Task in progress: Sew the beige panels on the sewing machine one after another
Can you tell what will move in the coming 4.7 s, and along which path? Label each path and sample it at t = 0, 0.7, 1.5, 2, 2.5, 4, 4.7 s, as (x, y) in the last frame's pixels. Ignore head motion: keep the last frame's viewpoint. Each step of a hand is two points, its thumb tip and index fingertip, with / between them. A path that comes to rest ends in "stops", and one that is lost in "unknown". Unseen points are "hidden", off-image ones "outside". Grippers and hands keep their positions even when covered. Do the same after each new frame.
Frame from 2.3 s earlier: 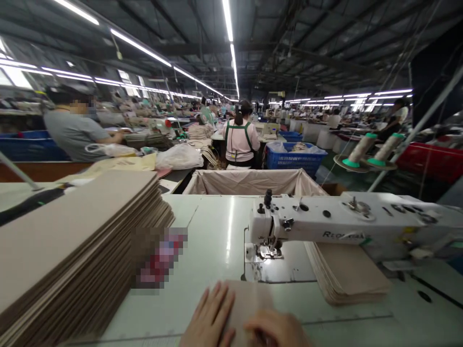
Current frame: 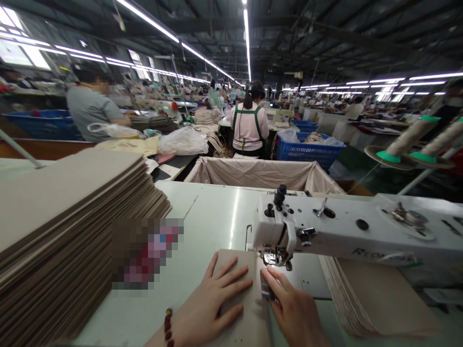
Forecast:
beige fabric panel: (237, 313) (235, 290) (239, 260) (239, 241) (239, 226) (242, 219) outside
left hand: (239, 307)/(254, 278) (238, 306)/(254, 284) (238, 307)/(254, 286) (240, 312)/(257, 289) (245, 286)/(258, 265) (247, 278)/(252, 249) outside/(219, 314)
right hand: (283, 301)/(262, 269) (283, 302)/(262, 272) (284, 302)/(263, 273) (284, 302)/(263, 273) (284, 302)/(264, 273) (282, 301)/(265, 275) outside/(299, 321)

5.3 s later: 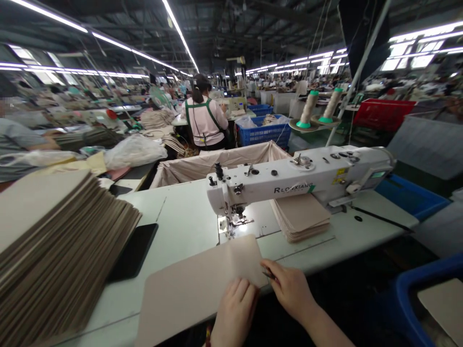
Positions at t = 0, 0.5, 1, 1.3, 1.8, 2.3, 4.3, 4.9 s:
beige fabric panel: (201, 286) (200, 289) (200, 290) (201, 292) (201, 291) (203, 290) outside outside
beige fabric panel: (299, 207) (299, 207) (299, 207) (299, 207) (299, 207) (299, 207) (299, 207) (252, 245)
small thread snips: (268, 274) (267, 285) (268, 282) (281, 284) (268, 290) (258, 297) hidden hidden
left hand: (256, 295)/(259, 298) (254, 293)/(262, 294) (255, 289)/(255, 294) (255, 287)/(257, 293) (256, 289)/(259, 294) (225, 277)/(230, 255) outside (162, 293)/(177, 266)
right hand: (277, 281)/(261, 263) (278, 288)/(261, 268) (276, 287)/(259, 268) (276, 283)/(271, 278) (269, 293)/(270, 300) (262, 301)/(254, 284) unknown

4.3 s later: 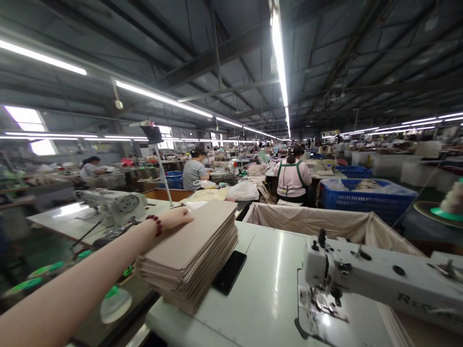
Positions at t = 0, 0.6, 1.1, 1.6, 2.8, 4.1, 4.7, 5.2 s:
beige fabric panel: (190, 231) (209, 223) stops
beige fabric panel: (420, 333) (339, 345) outside (294, 340) (292, 321) (294, 281) (292, 262) (293, 255)
left hand: (196, 217)/(193, 215) (279, 324)/(289, 307) outside/(293, 325) (297, 335)/(301, 300) (296, 329)/(304, 310) (296, 332)/(308, 312) (303, 319)/(310, 299) (304, 310)/(307, 287)

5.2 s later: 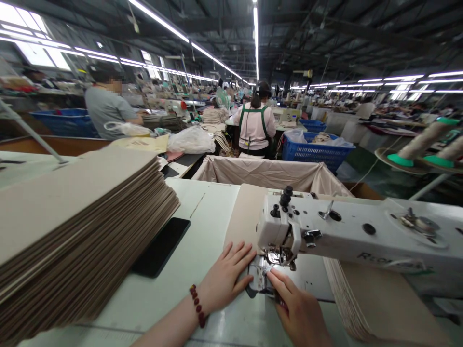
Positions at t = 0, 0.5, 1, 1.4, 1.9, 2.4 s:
beige fabric panel: (246, 218) (247, 216) (221, 270) outside (239, 307) (248, 312)
small thread snips: hidden hidden (280, 295) outside outside outside
left hand: (252, 277)/(259, 252) (251, 274)/(259, 251) (240, 255)/(241, 242) outside/(255, 345) outside outside
right hand: (289, 303)/(268, 273) (287, 303)/(268, 271) (286, 302)/(268, 276) outside/(298, 321) outside outside

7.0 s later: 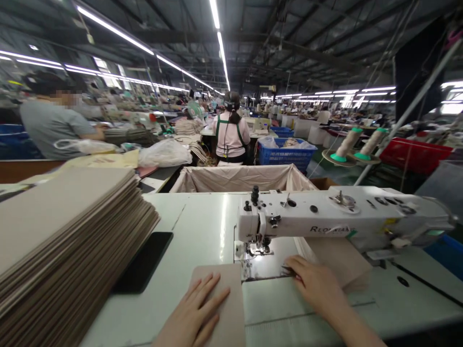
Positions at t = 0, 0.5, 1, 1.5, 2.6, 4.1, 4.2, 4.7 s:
beige fabric panel: (216, 320) (218, 318) (226, 304) (226, 302) (225, 277) (225, 234) (225, 232) (227, 223)
small thread snips: (291, 272) (257, 276) (259, 278) (259, 279) (259, 279) (260, 280) stops
left hand: (215, 315)/(228, 291) (223, 314)/(234, 281) (234, 294)/(244, 264) (236, 292)/(245, 263) (232, 286)/(243, 272) (237, 282)/(247, 264) (237, 280)/(247, 261) (240, 270)/(244, 249)
right hand: (301, 277)/(285, 266) (266, 281)/(247, 261) (268, 281)/(251, 260) (268, 281)/(250, 260) (269, 282)/(250, 262) stops

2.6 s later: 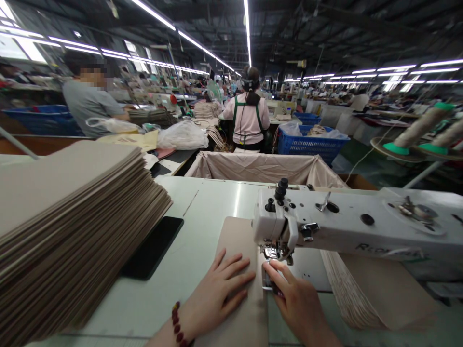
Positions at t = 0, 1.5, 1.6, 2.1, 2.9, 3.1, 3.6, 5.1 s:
beige fabric panel: (236, 278) (238, 228) (238, 226) (241, 216) (239, 215) (239, 216) (214, 284) (234, 322)
small thread snips: (275, 286) (275, 287) (275, 287) (278, 290) (278, 289) (278, 287) (279, 293) outside
left hand: (242, 291)/(257, 277) (250, 289)/(262, 269) (250, 285)/(262, 266) (253, 273)/(260, 249) (252, 272)/(260, 249) (252, 273)/(257, 247) (228, 259)/(233, 244) outside
right hand: (286, 292)/(265, 265) (287, 294)/(267, 267) (287, 294)/(268, 268) (287, 294)/(268, 268) (287, 293)/(268, 267) (287, 293)/(267, 268) (290, 300)/(270, 280) outside

